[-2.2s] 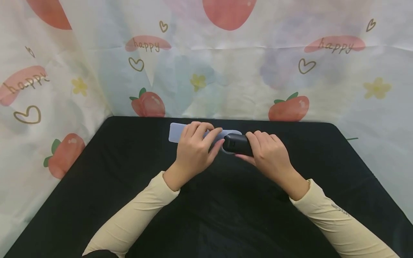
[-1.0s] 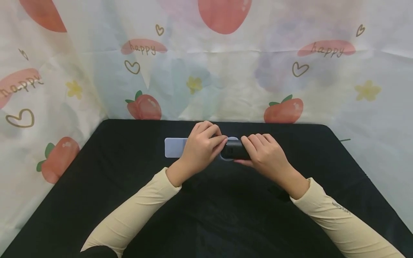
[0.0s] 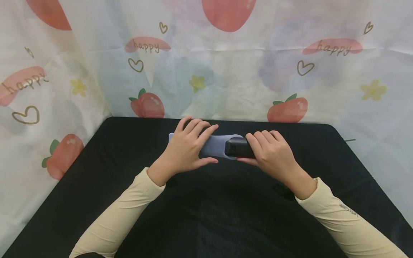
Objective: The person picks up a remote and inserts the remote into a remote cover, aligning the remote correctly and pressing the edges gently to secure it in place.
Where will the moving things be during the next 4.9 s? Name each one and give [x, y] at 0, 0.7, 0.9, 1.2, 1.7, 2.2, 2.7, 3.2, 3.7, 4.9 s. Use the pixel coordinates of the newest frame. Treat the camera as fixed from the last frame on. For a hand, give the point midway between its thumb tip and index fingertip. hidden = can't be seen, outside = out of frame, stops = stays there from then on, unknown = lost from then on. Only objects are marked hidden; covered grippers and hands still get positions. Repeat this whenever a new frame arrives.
black remote control: [230, 147] [230, 149] [230, 148] [227, 145] [225, 135] [226, 136] [225, 137] [227, 149] [229, 157] [225, 157]
translucent blue silicone remote cover: [207, 145] [204, 145] [204, 143] [203, 141] [205, 123] [205, 124] [203, 126] [205, 145] [202, 155] [197, 157]
left hand: [225, 144] [226, 148] [226, 148] [224, 143] [224, 145] [228, 149] [229, 150] [230, 146] [233, 150] [232, 146]
right hand: [250, 146] [248, 151] [248, 150] [248, 149] [246, 140] [245, 141] [243, 140] [245, 149] [243, 154] [243, 155]

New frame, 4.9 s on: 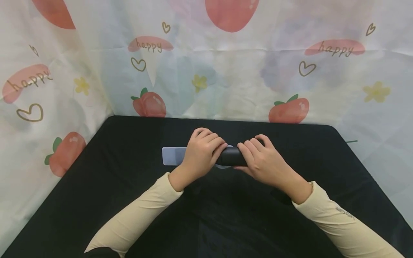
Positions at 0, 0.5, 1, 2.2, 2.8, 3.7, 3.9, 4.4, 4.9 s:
black remote control: [226, 156] [230, 145] [234, 139] [229, 135] [228, 134] [223, 133] [222, 140] [214, 142] [220, 142]
translucent blue silicone remote cover: [199, 156] [206, 142] [212, 139] [210, 122] [208, 124] [204, 126] [203, 133] [196, 136] [201, 133]
left hand: [233, 145] [215, 133] [216, 134] [228, 138] [230, 141] [233, 146] [233, 145] [228, 138] [231, 143]
right hand: [244, 155] [254, 145] [261, 142] [249, 140] [243, 141] [240, 140] [238, 144] [234, 147] [239, 144]

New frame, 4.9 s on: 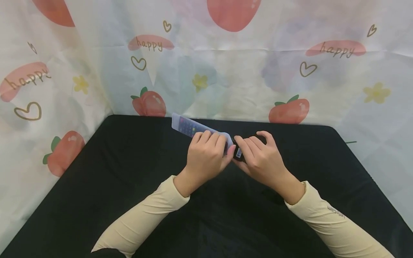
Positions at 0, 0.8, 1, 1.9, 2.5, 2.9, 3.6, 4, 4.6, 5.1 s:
black remote control: [222, 142] [220, 147] [219, 148] [231, 144] [235, 146] [234, 147] [230, 155] [229, 156] [241, 148] [243, 154]
translucent blue silicone remote cover: [203, 133] [203, 141] [202, 142] [216, 140] [216, 144] [216, 146] [208, 155] [206, 156] [217, 145] [219, 151]
left hand: [233, 143] [243, 151] [242, 152] [222, 140] [221, 139] [223, 142] [238, 147] [239, 148] [218, 143] [206, 144]
right hand: [241, 144] [241, 150] [239, 150] [252, 146] [260, 140] [256, 142] [251, 153] [248, 155] [263, 150] [265, 156]

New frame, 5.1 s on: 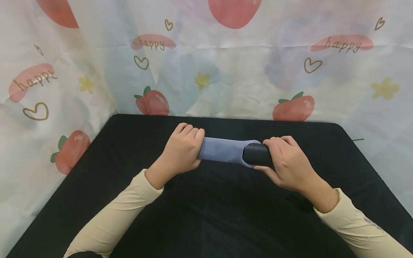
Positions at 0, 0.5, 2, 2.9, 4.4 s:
black remote control: [244, 153] [241, 152] [237, 149] [232, 143] [227, 170]
translucent blue silicone remote cover: [221, 150] [219, 150] [217, 147] [218, 146] [215, 165]
left hand: [207, 143] [208, 145] [212, 143] [215, 147] [209, 156]
right hand: [266, 154] [261, 155] [259, 150] [262, 149] [265, 162]

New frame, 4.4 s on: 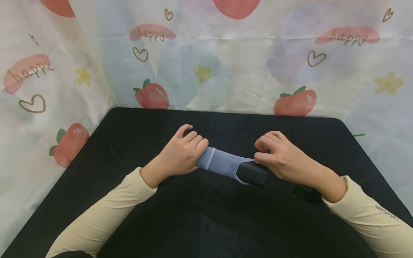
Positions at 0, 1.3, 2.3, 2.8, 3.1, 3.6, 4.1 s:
black remote control: [228, 166] [236, 156] [236, 151] [236, 145] [239, 128] [236, 128] [235, 130]
translucent blue silicone remote cover: [216, 161] [222, 158] [221, 151] [220, 141] [225, 120] [221, 115] [219, 118]
left hand: [209, 151] [214, 159] [211, 145] [211, 131] [230, 136] [232, 133] [233, 127]
right hand: [267, 158] [265, 163] [265, 149] [262, 147] [263, 138] [255, 138] [255, 138]

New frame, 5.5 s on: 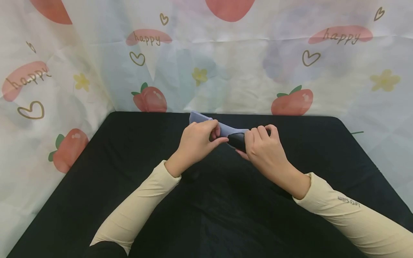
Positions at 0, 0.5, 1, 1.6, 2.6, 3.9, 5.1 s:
black remote control: [232, 136] [228, 134] [224, 137] [225, 139] [224, 131] [226, 164] [225, 149]
translucent blue silicone remote cover: [220, 129] [214, 125] [209, 128] [210, 129] [212, 129] [223, 163] [223, 150]
left hand: [229, 138] [223, 136] [229, 141] [230, 142] [213, 122] [216, 156] [214, 153]
right hand: [251, 141] [247, 141] [246, 149] [246, 150] [252, 144] [263, 162] [269, 150]

